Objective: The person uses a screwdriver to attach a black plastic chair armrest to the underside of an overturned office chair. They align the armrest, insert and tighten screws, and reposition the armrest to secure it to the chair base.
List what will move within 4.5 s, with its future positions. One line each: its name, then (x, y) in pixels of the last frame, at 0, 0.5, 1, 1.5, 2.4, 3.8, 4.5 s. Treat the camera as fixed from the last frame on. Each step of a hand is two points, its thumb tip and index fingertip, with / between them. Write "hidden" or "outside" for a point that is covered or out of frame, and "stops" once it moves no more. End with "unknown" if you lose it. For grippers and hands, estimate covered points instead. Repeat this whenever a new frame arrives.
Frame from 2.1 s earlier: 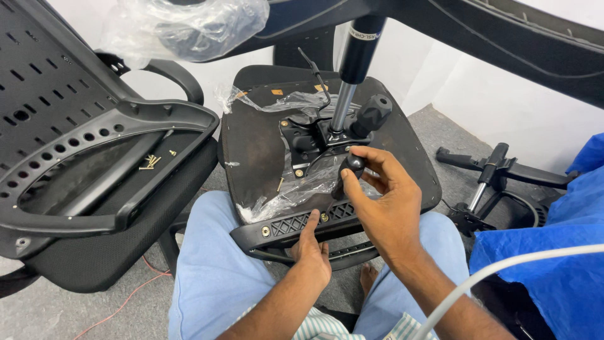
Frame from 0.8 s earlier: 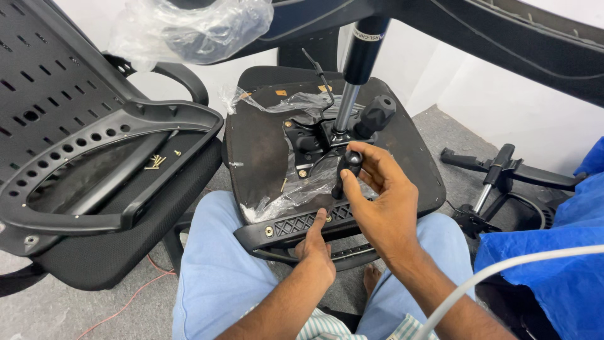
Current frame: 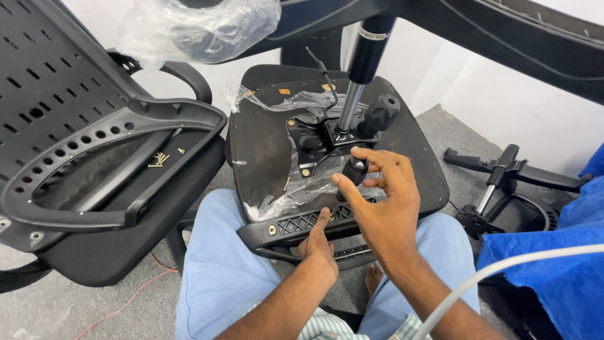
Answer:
right hand: (337, 179)/(353, 152) (343, 178)/(347, 150) (342, 175)/(350, 153) (339, 174)/(356, 155) (338, 176)/(349, 155) (343, 176)/(372, 157) (350, 173)/(368, 150)

